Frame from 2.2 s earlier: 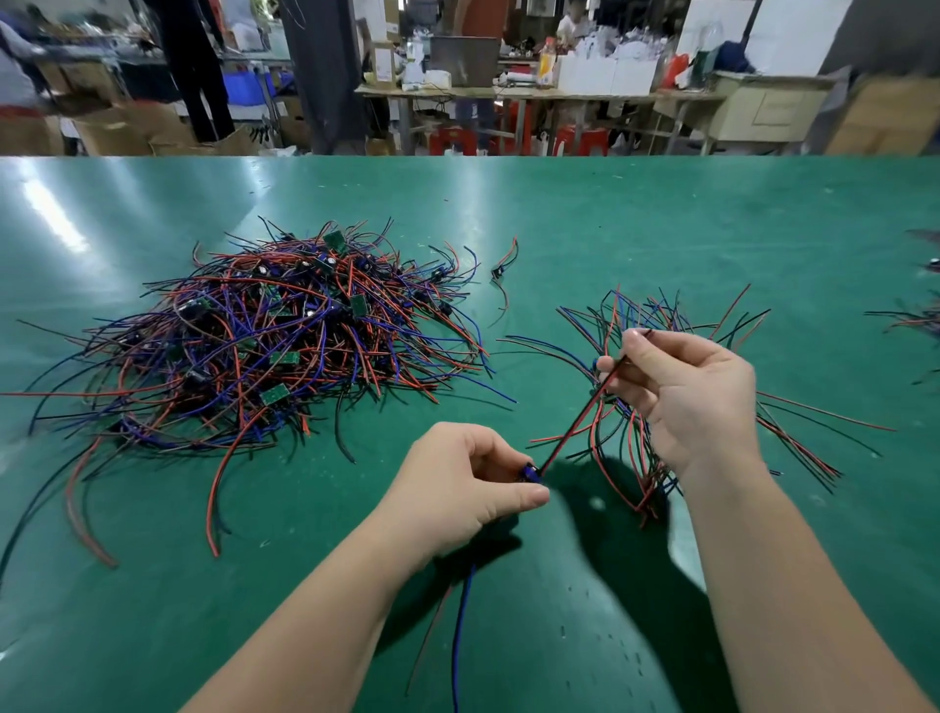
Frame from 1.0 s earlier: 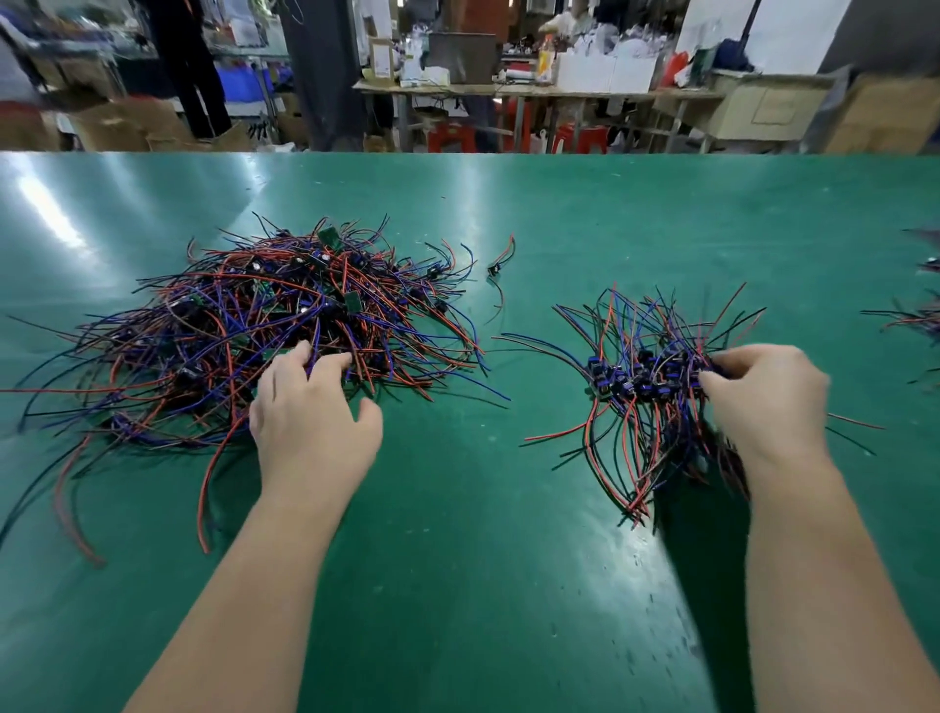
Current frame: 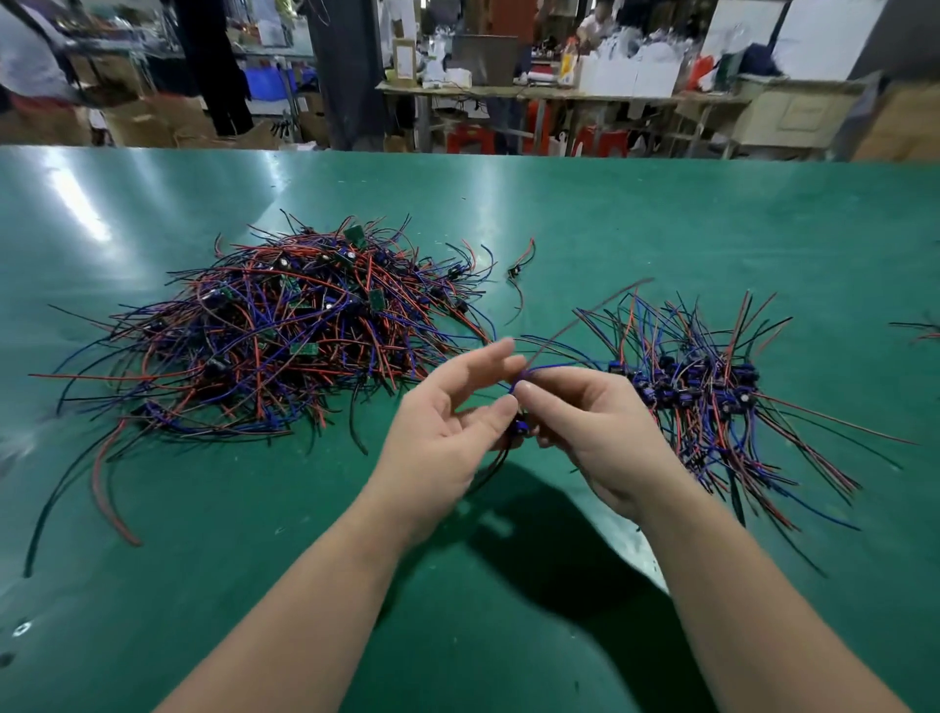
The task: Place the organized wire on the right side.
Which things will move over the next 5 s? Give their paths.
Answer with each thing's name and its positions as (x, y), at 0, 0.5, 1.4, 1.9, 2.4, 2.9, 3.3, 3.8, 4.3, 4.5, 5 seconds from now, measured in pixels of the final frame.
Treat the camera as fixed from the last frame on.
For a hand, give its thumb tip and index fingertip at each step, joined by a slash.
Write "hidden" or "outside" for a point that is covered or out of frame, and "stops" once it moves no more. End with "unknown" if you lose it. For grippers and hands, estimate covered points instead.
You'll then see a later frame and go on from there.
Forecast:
small circuit board with red, black and blue wires: (520, 425) (518, 414) (536, 454) (513, 399) (501, 370) (603, 383) (574, 386) (528, 435) (550, 463) (556, 486) (513, 392)
left hand: (514, 401)/(517, 344) (514, 393)/(494, 327) (543, 468)/(542, 452) (507, 391)/(525, 388) (491, 372)/(485, 375) (520, 398)/(556, 394) (488, 374)/(574, 403) (537, 409)/(537, 432) (567, 452)/(547, 475) (567, 474)/(554, 494) (484, 377)/(511, 410)
right hand: (512, 392)/(504, 389) (529, 387)/(513, 384) (637, 339)/(644, 346) (630, 342)/(615, 353) (526, 380)/(520, 375) (590, 348)/(577, 343) (565, 362)/(553, 363) (567, 360)/(556, 374) (655, 333)/(648, 347) (658, 329)/(648, 363) (485, 406)/(491, 377)

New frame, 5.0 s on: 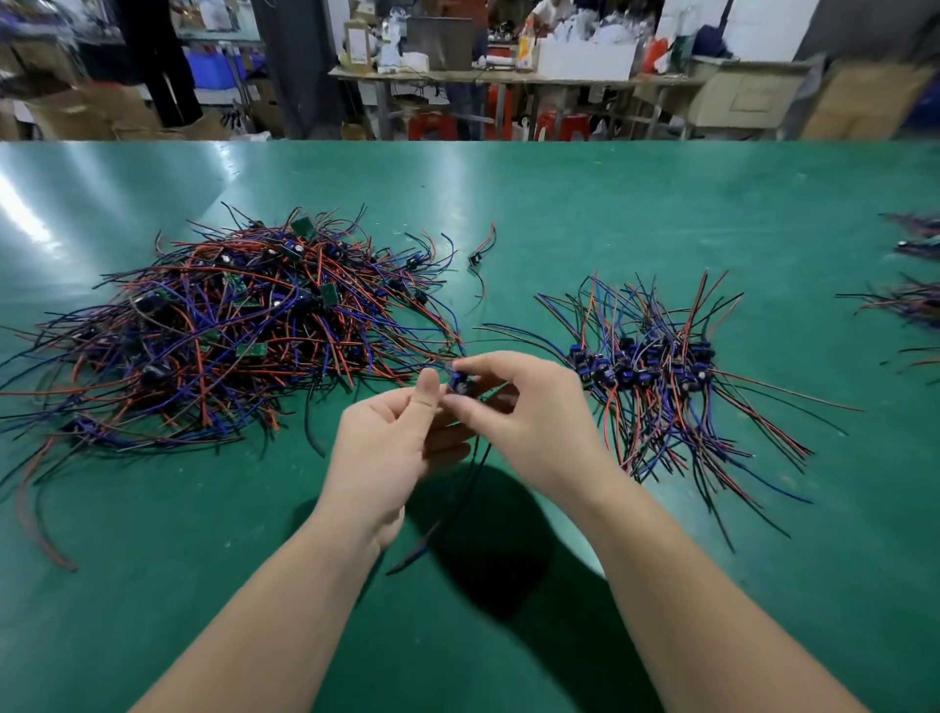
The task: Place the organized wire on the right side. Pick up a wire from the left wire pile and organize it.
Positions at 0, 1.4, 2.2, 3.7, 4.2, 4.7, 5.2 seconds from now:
small circuit board with red, black and blue wires: (460, 384) (623, 367) hidden hidden hidden hidden hidden
small circuit board with red, black and blue wires: hidden (346, 378) (446, 413) (460, 384) (532, 355) (540, 357) (489, 384)
left hand: (437, 369)/(467, 401) (337, 366)/(343, 357) (424, 405)/(446, 415) (480, 404)/(495, 393) (356, 367)/(290, 329) (308, 333)/(277, 289) (493, 402)/(505, 405)
right hand: (441, 398)/(447, 369) (624, 360)/(610, 375) (457, 431)/(453, 402) (476, 389)/(466, 363) (548, 325)/(519, 323) (547, 325)/(525, 318) (505, 359)/(494, 334)

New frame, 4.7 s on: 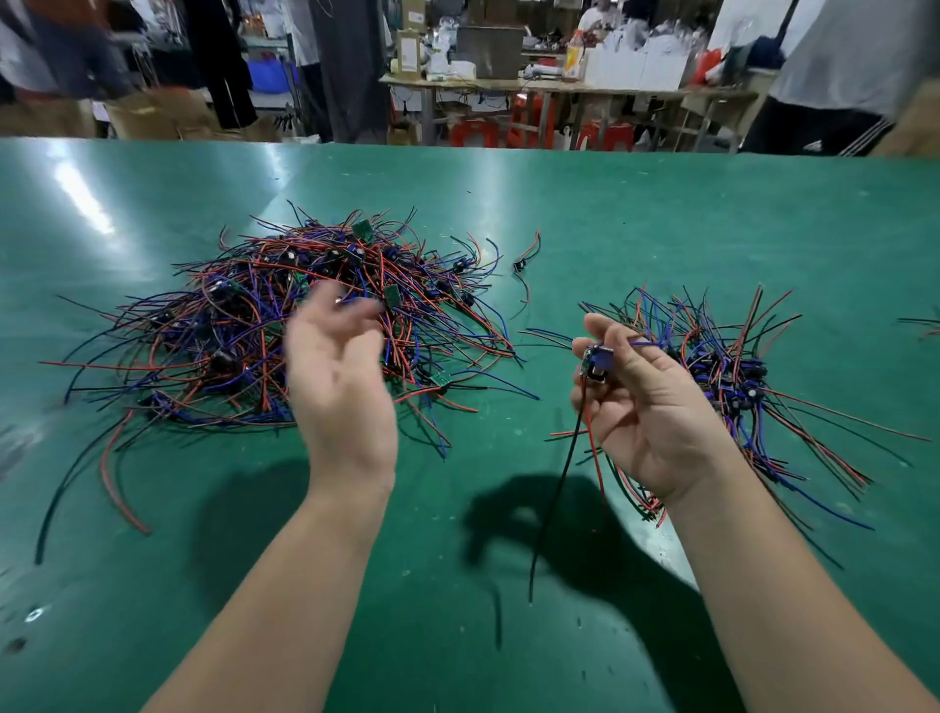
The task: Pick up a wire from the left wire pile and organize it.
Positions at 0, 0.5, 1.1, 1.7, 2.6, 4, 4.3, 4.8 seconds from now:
small circuit board with red, black and blue wires: (596, 363) (545, 386) (528, 409) (548, 430) (569, 470) (553, 431) (554, 458) (546, 496)
left hand: (373, 328)/(346, 284) (550, 404)/(562, 407) (542, 415)/(533, 421) (563, 437)/(554, 448) (582, 485)/(575, 482) (570, 414)/(573, 415) (575, 445)/(567, 452) (575, 482)/(562, 479)
right hand: (605, 333)/(584, 324) (561, 364)/(550, 339) (539, 379)/(530, 369) (565, 364)/(563, 371) (673, 325)/(676, 335) (556, 375)/(546, 364) (604, 349)/(609, 346) (650, 331)/(652, 350)

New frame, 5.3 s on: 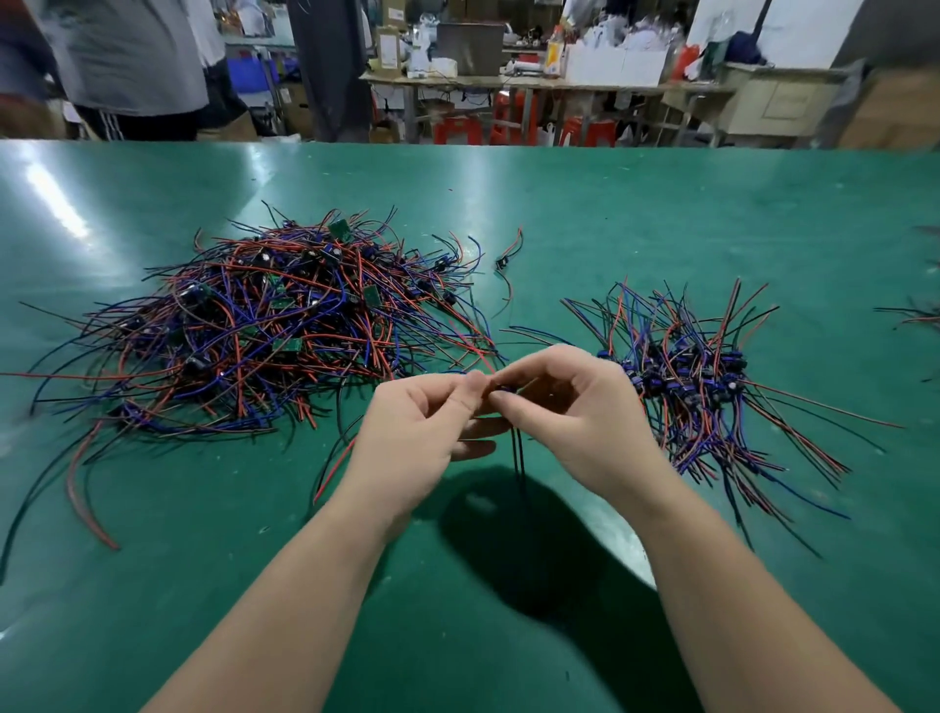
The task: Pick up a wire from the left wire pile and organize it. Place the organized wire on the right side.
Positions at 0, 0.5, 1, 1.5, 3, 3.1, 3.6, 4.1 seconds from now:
small circuit board with red, black and blue wires: (499, 391) (642, 365) hidden hidden hidden hidden hidden hidden
small circuit board with red, black and blue wires: (421, 384) (421, 384) (491, 339) (550, 363) (485, 369) (473, 349) (557, 399) (524, 450)
left hand: (479, 378)/(506, 392) (415, 406)/(390, 373) (445, 362)/(451, 371) (527, 419)/(531, 437) (481, 370)/(513, 375) (463, 356)/(490, 351) (537, 408)/(535, 401) (542, 461)/(531, 456)
right hand: (489, 398)/(492, 385) (629, 362)/(636, 356) (534, 360)/(521, 387) (561, 344)/(549, 340) (551, 384)/(547, 361) (515, 402)/(513, 373) (560, 353)/(538, 347) (598, 339)/(591, 346)

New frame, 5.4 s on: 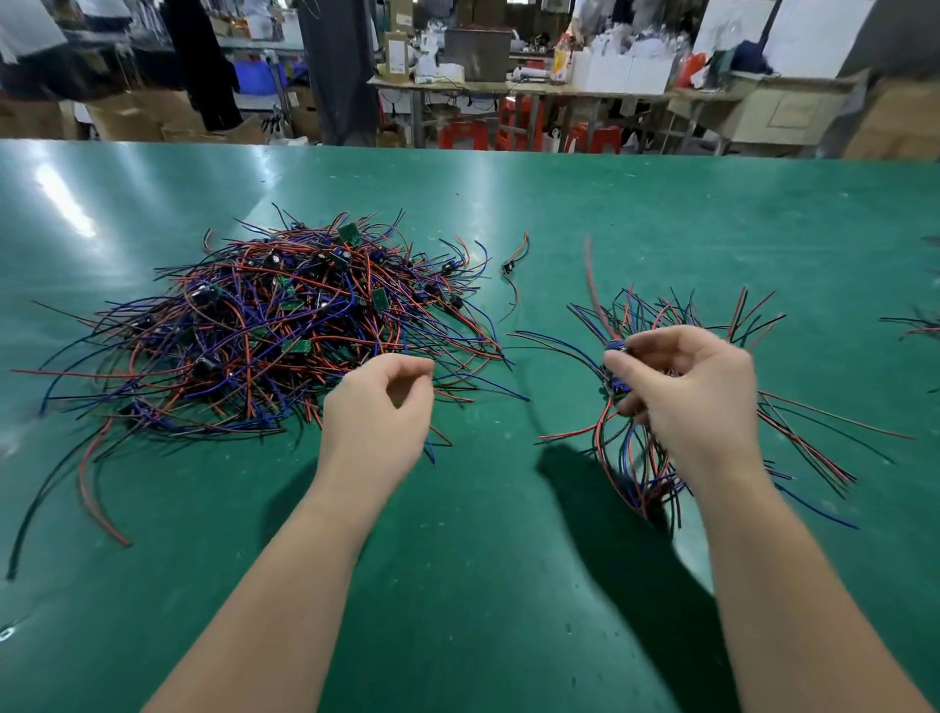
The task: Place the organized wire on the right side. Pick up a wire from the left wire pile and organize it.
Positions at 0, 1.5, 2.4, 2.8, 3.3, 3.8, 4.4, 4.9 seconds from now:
small circuit board with red, black and blue wires: hidden (463, 377) (514, 386) (498, 416) (517, 417) (539, 461) (529, 409) (510, 375)
left hand: (423, 374)/(437, 366) (485, 377)/(498, 353) (510, 379)/(537, 366) (524, 424)/(497, 382) (537, 420)/(525, 417) (548, 442)/(552, 447) (524, 402)/(537, 398) (498, 372)/(503, 376)
right hand: (604, 355)/(622, 348) (549, 356)/(530, 379) (514, 405)/(542, 394) (503, 405)/(487, 417) (515, 403)/(525, 395) (591, 358)/(597, 358) (676, 347)/(670, 343) (534, 381)/(529, 363)

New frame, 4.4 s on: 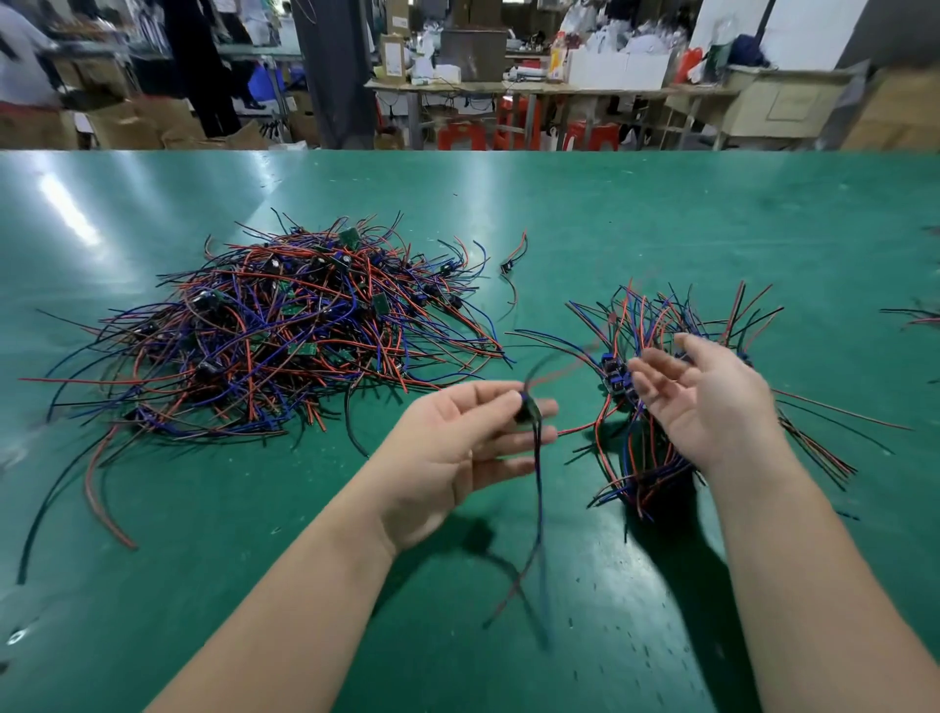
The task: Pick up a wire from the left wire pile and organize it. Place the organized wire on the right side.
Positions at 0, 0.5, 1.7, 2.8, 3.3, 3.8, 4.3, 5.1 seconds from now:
small circuit board with red, black and blue wires: (526, 407) (506, 373) (558, 481) (514, 392) (589, 345) (670, 403) hidden hidden
small circuit board with red, black and blue wires: hidden hidden hidden hidden hidden (337, 359) (331, 358) (606, 326)
left hand: (520, 400)/(533, 396) (494, 371)/(500, 375) (580, 485)/(564, 490) (484, 370)/(516, 379) (497, 380)/(540, 389) (342, 360)/(336, 327) (341, 336)/(345, 340) (531, 434)/(558, 407)
right hand: (673, 342)/(667, 339) (530, 379)/(525, 361) (612, 347)/(613, 354) (514, 405)/(518, 384) (589, 346)/(584, 334) (676, 393)/(676, 403) (639, 364)/(625, 379) (621, 317)/(608, 311)

